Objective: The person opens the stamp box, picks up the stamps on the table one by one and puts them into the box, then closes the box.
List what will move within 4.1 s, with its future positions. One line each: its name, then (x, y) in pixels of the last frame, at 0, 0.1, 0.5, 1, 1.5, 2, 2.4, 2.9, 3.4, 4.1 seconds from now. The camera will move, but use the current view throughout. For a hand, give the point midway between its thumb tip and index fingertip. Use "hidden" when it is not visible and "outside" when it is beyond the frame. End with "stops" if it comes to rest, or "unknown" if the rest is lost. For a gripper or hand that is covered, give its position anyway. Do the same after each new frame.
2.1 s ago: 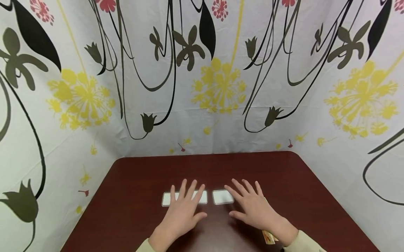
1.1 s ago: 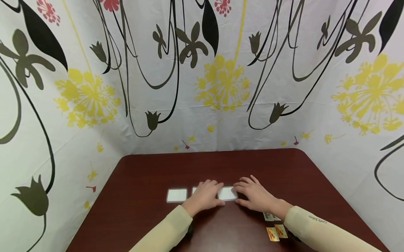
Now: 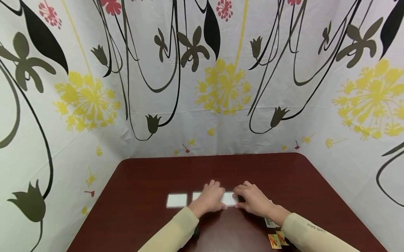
clear plastic box lid: (229, 199) (229, 198) (228, 198) (228, 198) (228, 198) (228, 199) (228, 196) (227, 186) (226, 176) (225, 175)
left hand: (229, 203) (229, 203) (229, 203) (228, 203) (229, 203) (229, 201) (229, 197) (227, 188) (226, 177) (224, 176)
right hand: (237, 201) (237, 201) (237, 203) (237, 202) (237, 202) (237, 202) (238, 199) (236, 189) (235, 179) (232, 178)

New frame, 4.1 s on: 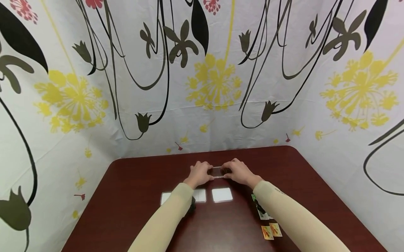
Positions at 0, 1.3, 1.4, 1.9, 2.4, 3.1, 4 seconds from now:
left hand: (217, 172) (217, 172) (217, 172) (214, 171) (209, 168) (200, 188) (198, 195)
right hand: (225, 173) (225, 174) (226, 174) (226, 172) (223, 168) (207, 188) (204, 197)

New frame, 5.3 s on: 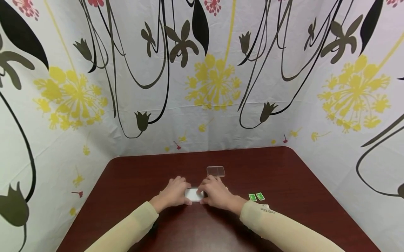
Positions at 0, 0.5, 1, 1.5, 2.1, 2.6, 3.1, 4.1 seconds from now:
clear plastic box lid: (194, 195) (195, 194) (194, 195) (194, 195) (194, 193) (193, 184) (194, 174) (194, 174)
left hand: (195, 197) (196, 197) (194, 199) (194, 200) (194, 196) (192, 186) (194, 175) (194, 175)
right hand: (202, 199) (203, 199) (203, 199) (203, 199) (202, 195) (201, 186) (202, 176) (202, 175)

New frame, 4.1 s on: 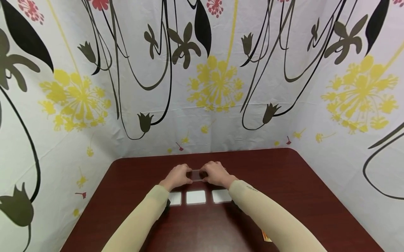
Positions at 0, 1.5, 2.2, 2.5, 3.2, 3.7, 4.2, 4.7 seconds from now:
left hand: (196, 177) (195, 175) (190, 179) (184, 183) (176, 193) (174, 199) stops
right hand: (205, 176) (204, 177) (201, 179) (194, 185) (180, 200) stops

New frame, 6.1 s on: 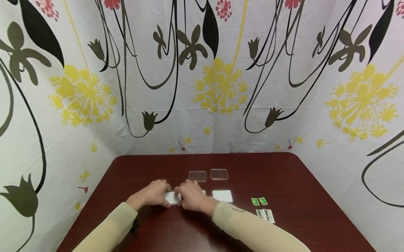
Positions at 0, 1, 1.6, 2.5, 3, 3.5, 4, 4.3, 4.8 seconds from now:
clear plastic box lid: (172, 197) (172, 191) (174, 182) (174, 176) stops
left hand: (175, 200) (175, 192) (176, 184) (176, 177) (177, 178) (179, 177) (191, 178) (199, 183) (209, 191)
right hand: (181, 200) (182, 191) (195, 195) (221, 200) (225, 203) (230, 202) (240, 203) (248, 203) (262, 202)

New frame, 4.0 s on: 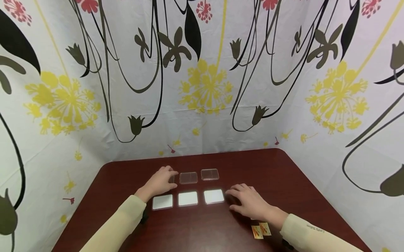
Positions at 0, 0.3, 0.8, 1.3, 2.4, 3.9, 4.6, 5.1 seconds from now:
green postage stamp: (253, 197) (253, 197) (253, 197) (253, 197) (254, 198) (252, 197) (245, 189) (232, 184)
left hand: (181, 180) (190, 184) (200, 192) (209, 196) (213, 197) stops
right hand: (231, 200) (238, 200) (251, 198) (256, 198) (256, 198) (256, 197) (249, 187) (236, 183)

